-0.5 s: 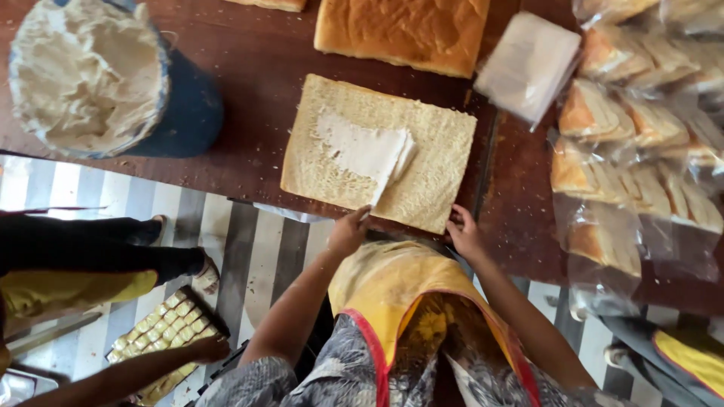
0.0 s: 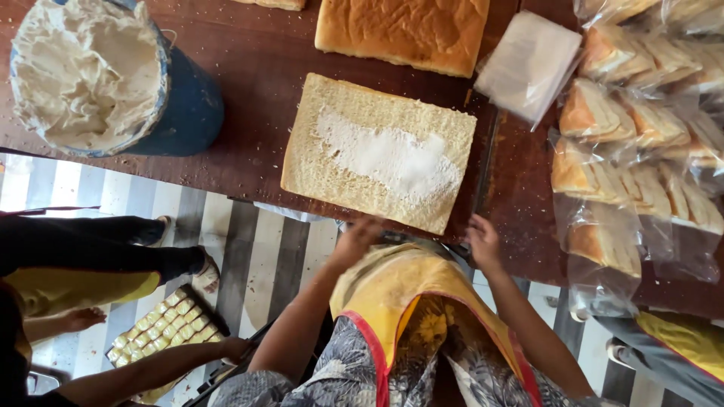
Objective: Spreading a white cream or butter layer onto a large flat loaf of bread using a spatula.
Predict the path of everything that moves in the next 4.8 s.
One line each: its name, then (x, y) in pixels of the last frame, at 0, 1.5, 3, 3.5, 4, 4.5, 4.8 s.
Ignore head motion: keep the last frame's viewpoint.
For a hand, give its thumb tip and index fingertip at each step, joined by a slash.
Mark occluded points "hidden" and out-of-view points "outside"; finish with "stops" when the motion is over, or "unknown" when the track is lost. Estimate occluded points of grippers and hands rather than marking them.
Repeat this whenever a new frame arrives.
long cream-coated spatula: hidden (410, 161) (388, 195) (404, 159) (403, 189) (398, 192) (374, 171)
left hand: (377, 229)/(378, 218) (395, 204)/(398, 194) (364, 244)/(363, 229) (378, 194)/(379, 183) (350, 206)/(359, 196) (349, 202)/(358, 196) (323, 197)/(333, 186)
right hand: (470, 227)/(473, 214) (476, 251)/(488, 231) (475, 253)/(486, 234) (462, 240)/(471, 227) (446, 239)/(452, 233) (440, 253)/(445, 249) (442, 265)/(447, 261)

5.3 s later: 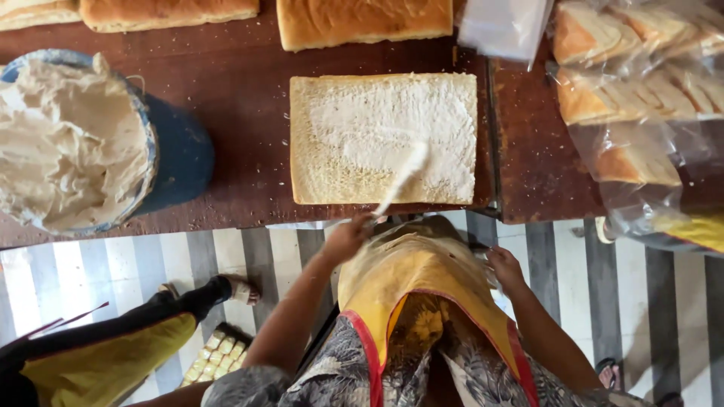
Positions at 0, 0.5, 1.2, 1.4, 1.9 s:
long cream-coated spatula: (399, 183) (389, 156) (324, 216) (346, 214) (298, 220)
left hand: (370, 229)/(374, 218) (377, 206)/(375, 194) (339, 262)/(334, 248) (348, 274)/(344, 250) (305, 272)/(302, 249)
right hand: (487, 252)/(489, 246) (503, 255)/(504, 250) (522, 233)/(519, 229) (528, 228)/(523, 222) (507, 236)/(500, 233)

